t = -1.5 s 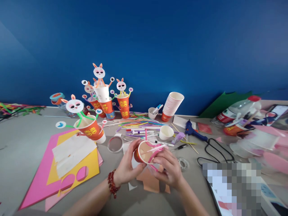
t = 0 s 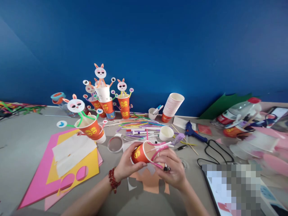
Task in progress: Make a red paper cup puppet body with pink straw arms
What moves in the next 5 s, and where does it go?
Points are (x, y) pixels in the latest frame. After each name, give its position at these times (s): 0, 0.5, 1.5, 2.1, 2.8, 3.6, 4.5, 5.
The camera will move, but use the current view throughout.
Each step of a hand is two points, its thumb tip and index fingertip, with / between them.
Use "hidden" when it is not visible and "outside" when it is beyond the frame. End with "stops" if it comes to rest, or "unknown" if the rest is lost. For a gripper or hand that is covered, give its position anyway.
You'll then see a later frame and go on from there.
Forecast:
red paper cup with pink straw arms: (143, 154) (143, 155) (147, 157) (146, 156) (145, 157) (147, 157) (148, 174) (146, 174)
left hand: (147, 165)/(143, 144) (147, 169)/(144, 145) (144, 164)/(150, 163) (145, 162)/(147, 163) (144, 164)/(146, 164) (143, 165)/(146, 166) (140, 169)/(138, 165) (140, 168)/(136, 163)
right hand: (156, 162)/(156, 163) (157, 163)/(158, 166) (152, 162)/(153, 164) (149, 163)/(152, 165) (152, 164)/(151, 165) (152, 167)/(150, 169) (163, 151)/(161, 158) (168, 155)/(167, 164)

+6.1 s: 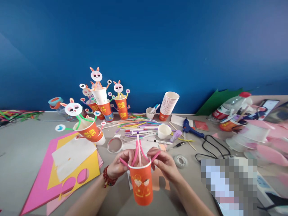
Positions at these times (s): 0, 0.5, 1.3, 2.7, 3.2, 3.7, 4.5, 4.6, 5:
red paper cup with pink straw arms: (141, 182) (137, 191) (135, 195) (141, 189) (139, 175) (142, 155) (141, 152) stops
left hand: (128, 168)/(128, 164) (127, 170)/(128, 166) (127, 171)/(127, 168) (133, 169)/(134, 166) (136, 159)/(138, 151) (137, 148)/(140, 143) (146, 161)/(139, 139) stops
right hand: (154, 161)/(149, 155) (157, 177)/(151, 172) (152, 185)/(153, 181) (154, 176)/(156, 173) (155, 169)/(156, 170) (156, 162)/(152, 163) (154, 161)/(151, 160) stops

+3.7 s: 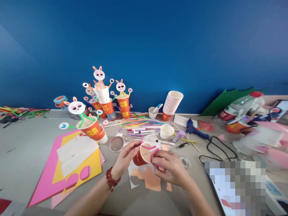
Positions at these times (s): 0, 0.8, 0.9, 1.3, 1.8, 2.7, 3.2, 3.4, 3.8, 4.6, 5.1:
red paper cup with pink straw arms: (143, 155) (143, 152) (143, 151) (142, 151) (141, 152) (140, 152) (141, 151) (140, 152) (140, 149) stops
blue hot glue gun: (194, 130) (194, 130) (194, 130) (194, 130) (194, 130) (192, 127) (194, 125) (202, 122) (242, 128) (173, 166) (173, 167)
left hand: (139, 148)/(142, 143) (148, 161)/(140, 139) (147, 161)/(140, 140) (148, 163)/(138, 140) (147, 162)/(134, 138) (144, 159)/(130, 136) (144, 159)/(130, 136) (144, 159)/(130, 136) (144, 159)/(129, 135) stops
right hand: (157, 163)/(153, 164) (155, 162)/(152, 161) (155, 161)/(152, 160) (155, 163)/(152, 161) (154, 163)/(150, 160) (193, 130)/(193, 125) (196, 128)/(195, 126) (201, 122)/(200, 121) (224, 129)/(217, 131) (168, 169)/(171, 174) (168, 171)/(172, 176)

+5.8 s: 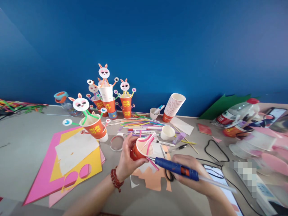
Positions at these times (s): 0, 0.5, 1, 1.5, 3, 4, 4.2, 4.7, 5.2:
blue hot glue gun: (176, 169) (176, 169) (177, 169) (178, 168) (190, 129) (191, 132) stops
left hand: (148, 161)/(131, 134) (148, 162)/(131, 133) (147, 160)/(131, 133) (148, 163)/(131, 135) (146, 162)/(131, 136) (150, 166)/(134, 136) (149, 166)/(134, 136) (148, 161)/(136, 136) (145, 161)/(134, 139)
right hand: (172, 173)/(175, 176) (172, 174)/(175, 176) (171, 173)/(174, 176) (173, 172)/(175, 177) (189, 133)/(190, 129) (154, 166)/(153, 163) (154, 164)/(154, 162) (154, 161)/(154, 161) (150, 163)/(151, 163)

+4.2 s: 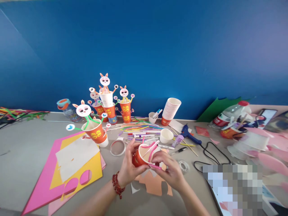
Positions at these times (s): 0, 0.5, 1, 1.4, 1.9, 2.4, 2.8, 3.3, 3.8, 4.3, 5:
left hand: (149, 168)/(134, 139) (147, 163)/(135, 139) (145, 164)/(134, 142) (144, 167)/(133, 144) (143, 166)/(133, 144) stops
right hand: (154, 166)/(153, 164) (153, 163)/(153, 162) (150, 166)/(151, 166) (149, 168)/(149, 167) (148, 169)/(148, 167) (147, 169)/(149, 168) stops

